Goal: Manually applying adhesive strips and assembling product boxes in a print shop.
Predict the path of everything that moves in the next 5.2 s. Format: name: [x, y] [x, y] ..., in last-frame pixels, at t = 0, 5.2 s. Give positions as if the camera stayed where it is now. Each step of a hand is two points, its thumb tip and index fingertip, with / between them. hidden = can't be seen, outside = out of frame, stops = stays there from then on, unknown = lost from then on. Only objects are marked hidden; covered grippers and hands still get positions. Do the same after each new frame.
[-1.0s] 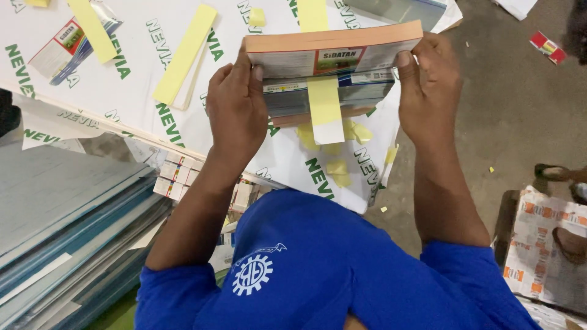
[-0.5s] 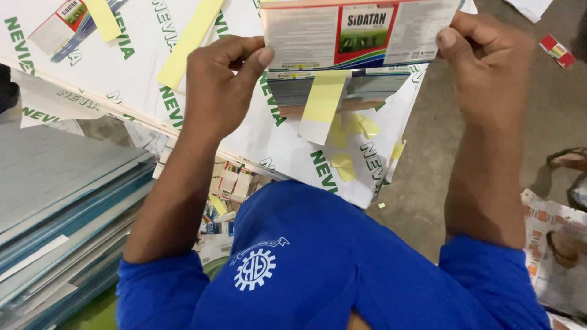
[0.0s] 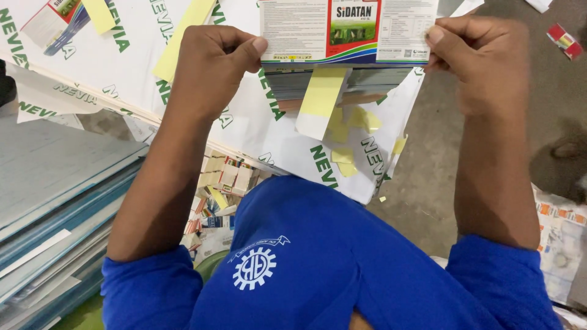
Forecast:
stack of printed SiDATAN labels: [347, 29] [328, 34]
yellow and white paper strip: [321, 99] [337, 93]
left hand: [264, 41]/[263, 48] [306, 73]/[300, 17]
right hand: [435, 32]/[431, 28] [384, 6]/[395, 6]

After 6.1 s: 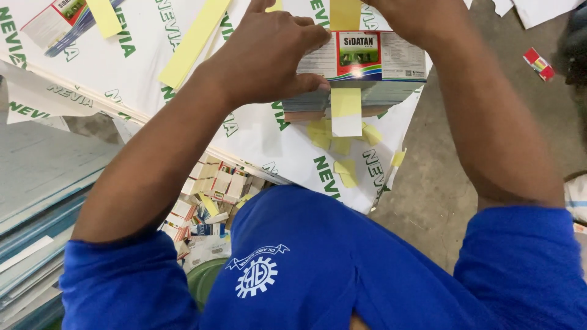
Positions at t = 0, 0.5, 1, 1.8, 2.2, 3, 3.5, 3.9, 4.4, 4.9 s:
yellow and white paper strip: [346, 106] [345, 109] [346, 93] [348, 55] [348, 54] [352, 53] [348, 107] stops
left hand: [324, 90]/[322, 41] [323, 89]/[322, 39] [324, 92]/[323, 48] [328, 87]/[322, 58] [328, 86]/[321, 59] [333, 82]/[320, 63] [324, 89]/[328, 56] [324, 88]/[326, 57] [320, 92]/[322, 49] [295, 92]/[311, 1]

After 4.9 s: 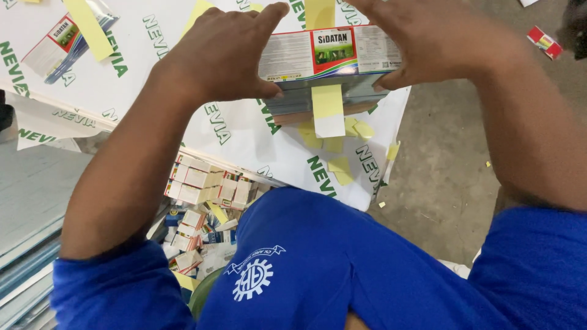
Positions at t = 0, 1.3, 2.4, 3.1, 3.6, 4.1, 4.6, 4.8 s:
stack of printed SiDATAN labels: [328, 53] [327, 52] [321, 51] [321, 62] [307, 62] [313, 56] [315, 59] [318, 60]
yellow and white paper strip: [327, 106] [327, 106] [327, 106] [315, 73] [304, 45] [314, 56] [316, 63] [318, 62]
left hand: [274, 97]/[277, 8] [258, 108]/[265, 1] [295, 80]/[288, 57] [305, 93]/[302, 78] [302, 91]/[292, 82] [300, 90]/[295, 77] [300, 92]/[291, 73] [291, 88]/[298, 73]
right hand: [387, 87]/outside [409, 58]/[400, 46] [383, 56]/[368, 28] unknown

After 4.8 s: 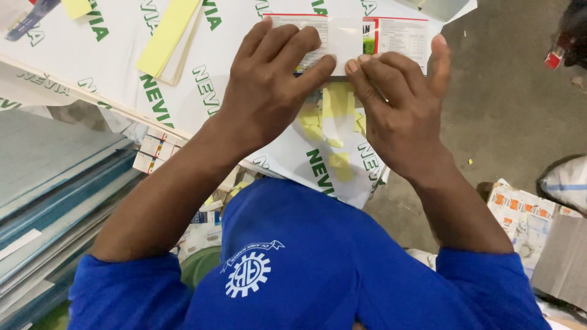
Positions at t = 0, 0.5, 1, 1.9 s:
yellow and white paper strip: [345, 48] [344, 46] [342, 63] [346, 57]
left hand: [311, 74]/[323, 58] [304, 73]/[322, 59] [305, 77]/[321, 64] [311, 73]/[334, 53]
right hand: [367, 84]/[353, 65] [340, 129]/[347, 98] [357, 45]/[369, 47] [351, 28]/[364, 16]

